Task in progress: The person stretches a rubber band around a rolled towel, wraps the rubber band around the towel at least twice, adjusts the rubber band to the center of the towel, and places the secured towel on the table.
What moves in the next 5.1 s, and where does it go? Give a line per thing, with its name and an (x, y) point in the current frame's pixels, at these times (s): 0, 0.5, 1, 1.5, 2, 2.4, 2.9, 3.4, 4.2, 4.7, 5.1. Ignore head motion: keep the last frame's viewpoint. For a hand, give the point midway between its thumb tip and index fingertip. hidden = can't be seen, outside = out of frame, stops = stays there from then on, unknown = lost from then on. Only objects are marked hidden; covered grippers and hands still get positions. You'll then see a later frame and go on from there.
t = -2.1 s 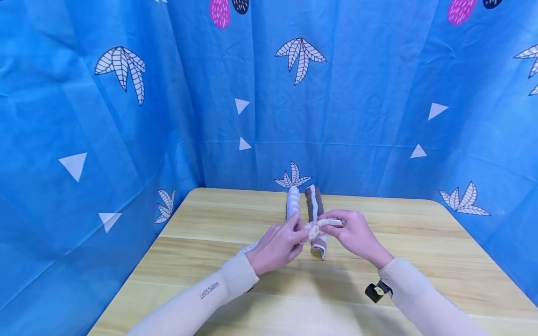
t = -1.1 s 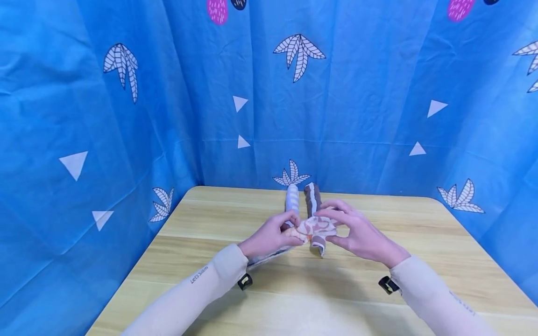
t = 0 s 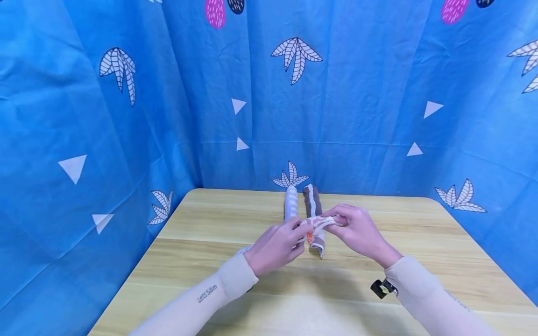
left hand: (305, 238) (304, 240) (298, 244) (297, 243) (297, 240) (300, 242) (301, 243) (302, 246) (303, 245) (302, 240) (294, 248)
right hand: (319, 224) (318, 224) (322, 221) (323, 221) (322, 220) (322, 222) (325, 223) (321, 223) (322, 228) (320, 225) (335, 212)

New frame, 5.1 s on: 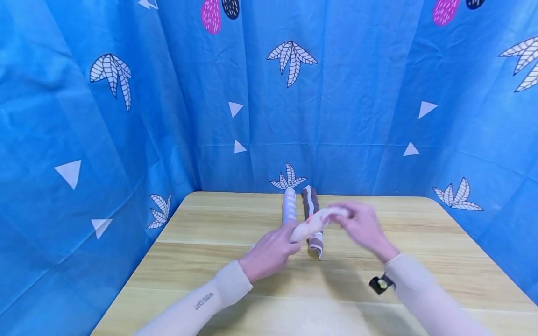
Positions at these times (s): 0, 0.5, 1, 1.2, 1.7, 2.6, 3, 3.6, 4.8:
thin tan rubber band: hidden (307, 229) (305, 232) (304, 233) (301, 235) (296, 237) (299, 236) (299, 235) (299, 239)
left hand: (292, 249) (296, 242) (302, 238) (301, 242) (296, 246) (291, 238) (299, 241) (294, 244) (296, 235)
right hand: (331, 212) (333, 212) (327, 217) (326, 220) (325, 221) (324, 231) (323, 223) (321, 218) (326, 220)

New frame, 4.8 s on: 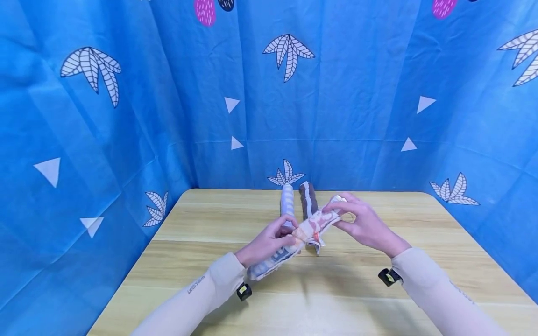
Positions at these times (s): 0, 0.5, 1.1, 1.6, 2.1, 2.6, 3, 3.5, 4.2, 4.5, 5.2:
white printed rolled towel: (297, 240) (296, 238) (294, 239) (291, 240) (286, 234) (263, 224) (253, 223) (251, 221) (251, 219) stops
thin tan rubber band: (298, 238) (299, 236) (298, 237) (293, 237) (287, 231) (265, 219) (256, 215) (253, 211) stops
left hand: (295, 234) (298, 241) (291, 250) (294, 238) (285, 231) (260, 218) (250, 213) (249, 212) (249, 211) (248, 210) (249, 202)
right hand: (325, 219) (325, 218) (322, 219) (319, 211) (317, 198) (320, 210) (319, 218) (318, 225) (318, 230) (318, 231) (324, 233)

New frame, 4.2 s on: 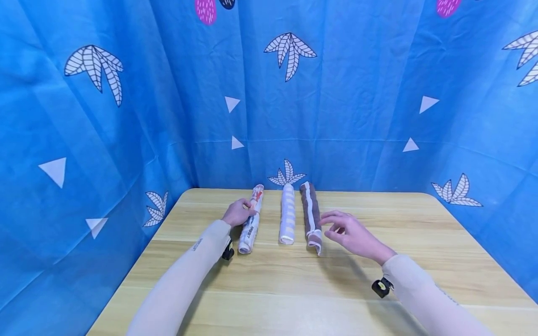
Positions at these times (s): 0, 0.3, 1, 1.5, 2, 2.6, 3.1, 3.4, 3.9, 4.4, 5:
white printed rolled towel: (251, 218) (250, 218) (252, 215) (250, 197) stops
lavender striped rolled towel: (288, 215) (288, 215) (288, 215) (288, 215) (288, 215) (287, 211) (285, 211) (283, 210) (281, 206) (285, 208) (286, 223)
left hand: (250, 211) (249, 209) (250, 201) (269, 199) (279, 199) (284, 199) (284, 200) (285, 199) (291, 193) (300, 196) (303, 213)
right hand: (318, 230) (318, 232) (324, 234) (331, 236) (333, 238) (334, 240) (340, 236) (345, 231) (351, 229) stops

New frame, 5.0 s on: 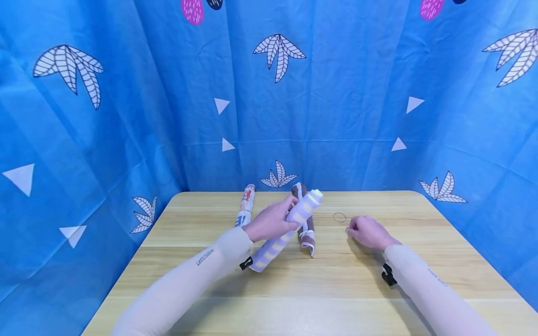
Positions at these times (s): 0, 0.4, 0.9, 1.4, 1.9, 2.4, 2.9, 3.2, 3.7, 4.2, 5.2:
lavender striped rolled towel: (286, 231) (283, 239) (282, 240) (282, 240) (282, 240) (282, 239) (283, 240) (283, 240) (285, 241) (289, 244) (291, 244)
thin tan rubber band: (348, 230) (348, 229) (344, 232) (333, 234) (326, 231) (321, 226) (327, 228) (324, 229) (325, 231) (320, 233) (310, 237)
left hand: (296, 216) (293, 226) (292, 231) (290, 234) (290, 235) (289, 235) (290, 236) (290, 237) (292, 237) (297, 239) (305, 240)
right hand: (346, 233) (344, 230) (340, 235) (332, 232) (322, 227) (321, 219) (322, 217) (319, 222) (315, 226) (310, 226) (302, 229)

